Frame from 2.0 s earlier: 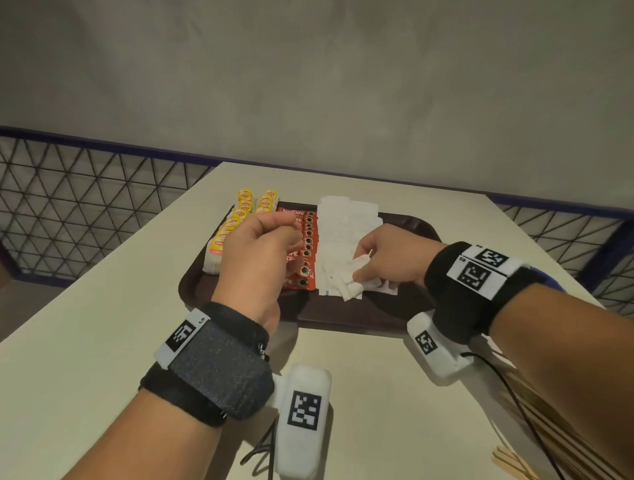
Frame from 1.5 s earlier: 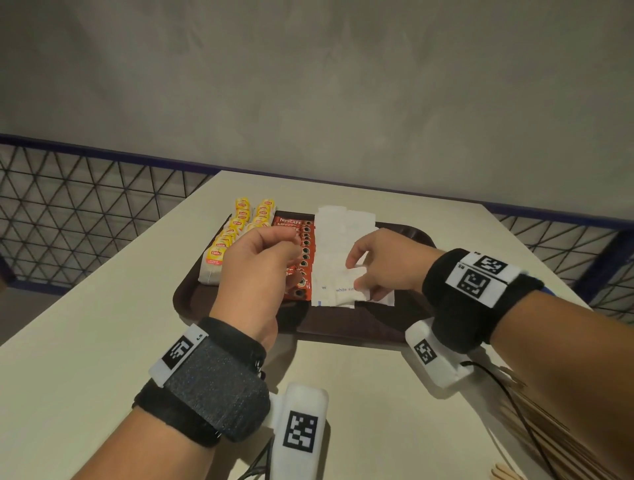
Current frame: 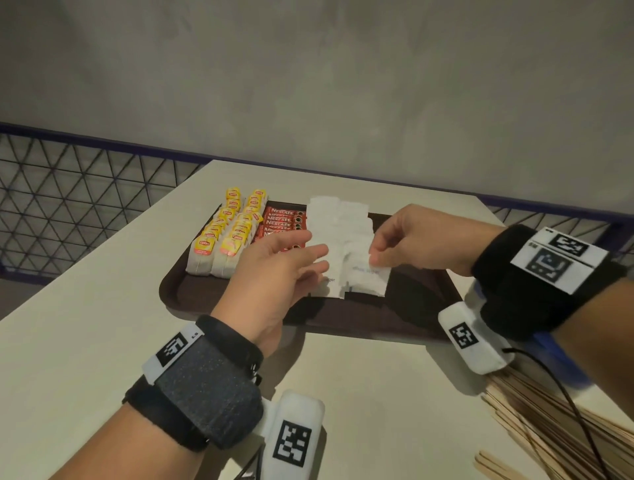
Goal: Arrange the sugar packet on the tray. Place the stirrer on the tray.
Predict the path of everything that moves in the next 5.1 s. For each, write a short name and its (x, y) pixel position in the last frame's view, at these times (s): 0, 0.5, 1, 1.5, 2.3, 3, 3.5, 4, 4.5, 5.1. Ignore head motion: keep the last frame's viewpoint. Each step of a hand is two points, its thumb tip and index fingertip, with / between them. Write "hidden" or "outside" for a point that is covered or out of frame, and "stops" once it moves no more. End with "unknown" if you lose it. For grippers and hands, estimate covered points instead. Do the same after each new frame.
white sugar packet: (368, 276) (369, 285) stops
bundle of wooden stirrers: (560, 431) (560, 431) outside outside outside outside outside outside outside outside
left hand: (322, 249)/(316, 232) (316, 247)/(312, 234) outside/(582, 353) outside/(611, 463) outside/(493, 477) outside/(399, 470) outside/(432, 444) outside/(468, 437) outside outside
right hand: (367, 258)/(370, 261) (364, 260)/(370, 262) outside outside/(589, 479) outside/(512, 471) outside/(432, 475) outside outside outside outside

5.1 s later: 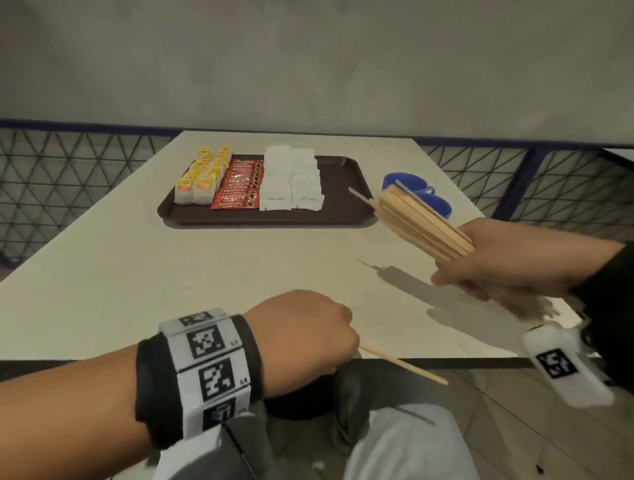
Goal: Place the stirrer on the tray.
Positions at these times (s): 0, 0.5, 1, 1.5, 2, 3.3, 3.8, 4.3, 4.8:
bundle of wooden stirrers: (444, 242) (427, 209) (334, 193) (297, 278) (308, 226) (312, 236) (295, 275) (302, 240) (292, 224)
single wooden stirrer: (391, 360) (349, 193) hidden hidden hidden hidden hidden hidden hidden
left hand: (329, 359)/(329, 347) (327, 247)/(324, 249) (291, 181)/(279, 151) (353, 140)/(337, 180) (324, 136)/(337, 115) (325, 131)/(338, 149) (329, 147)/(348, 105) (355, 173)/(330, 187) (322, 144)/(302, 170)
right hand: (432, 283)/(453, 282) (386, 230)/(385, 229) (298, 190)/(297, 189) (290, 251)/(279, 235) (261, 258)/(281, 250) (259, 265)/(275, 249) (254, 261)/(265, 250) (275, 270)/(265, 243) (273, 264)/(279, 251)

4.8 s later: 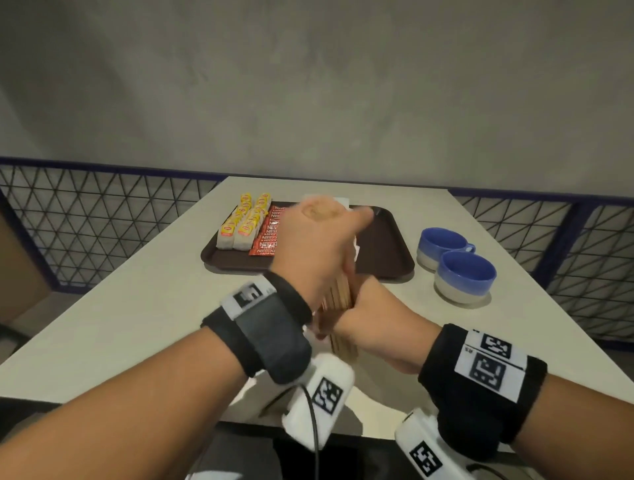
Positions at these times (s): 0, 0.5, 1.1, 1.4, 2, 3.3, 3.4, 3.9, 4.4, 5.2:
bundle of wooden stirrers: (335, 285) (336, 241) (386, 222) (380, 225) (378, 233) (375, 234) (375, 234) (378, 236) (328, 188) (328, 188)
dark brown tray: (297, 240) (297, 240) (297, 240) (297, 240) (297, 240) (297, 240) (297, 240) (297, 240) (306, 233) (292, 210)
left hand: (369, 210)/(349, 235) (340, 159)/(328, 170) (269, 181)/(275, 185) (263, 184)/(267, 187) (272, 197)/(273, 193) (271, 197)/(272, 193) (272, 198)/(273, 194) (263, 192)/(263, 190) (245, 241)/(238, 239) (213, 227)/(218, 231)
right hand: (313, 324)/(318, 309) (330, 277)/(334, 267) (382, 239)/(383, 238) (374, 243)/(377, 245) (365, 229)/(370, 234) (385, 249)/(380, 259) (382, 251)/(376, 260) (383, 247)/(387, 255) (395, 258)/(401, 259) (362, 245)/(367, 243)

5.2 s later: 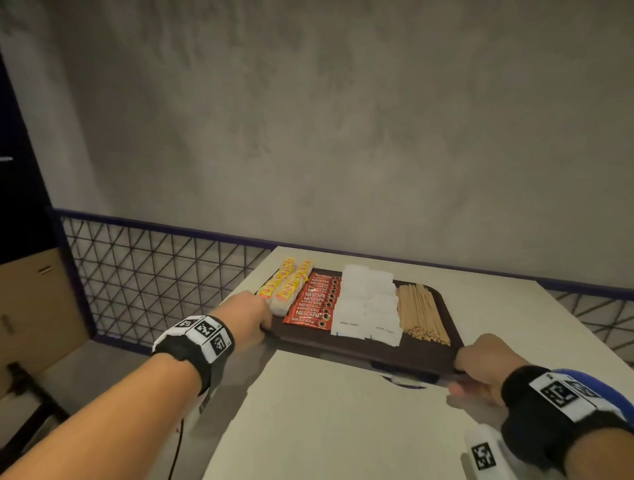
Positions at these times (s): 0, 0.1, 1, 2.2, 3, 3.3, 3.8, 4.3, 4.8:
dark brown tray: (357, 315) (351, 303) (338, 281) (333, 278) stops
blue and white cup: outside outside outside outside (631, 464) (509, 360) (442, 289) stops
blue and white cup: (596, 402) (596, 402) (596, 402) (596, 402) (578, 380) (494, 318) (432, 268) (427, 264) (428, 264)
left hand: (261, 331)/(265, 333) (261, 318)/(264, 320) (264, 294)/(266, 295) (510, 355)/(504, 349) (590, 447)/(591, 456) (489, 353)/(489, 359) (438, 303)/(438, 298) (434, 302)/(434, 292) (434, 301)/(434, 288)
right hand: (452, 378)/(460, 375) (450, 353)/(449, 352) (412, 318)/(414, 322) outside/(615, 368) (592, 407)/(597, 419) (503, 333)/(505, 339) (444, 276)/(442, 279) (443, 273)/(439, 275) (444, 274)/(438, 276)

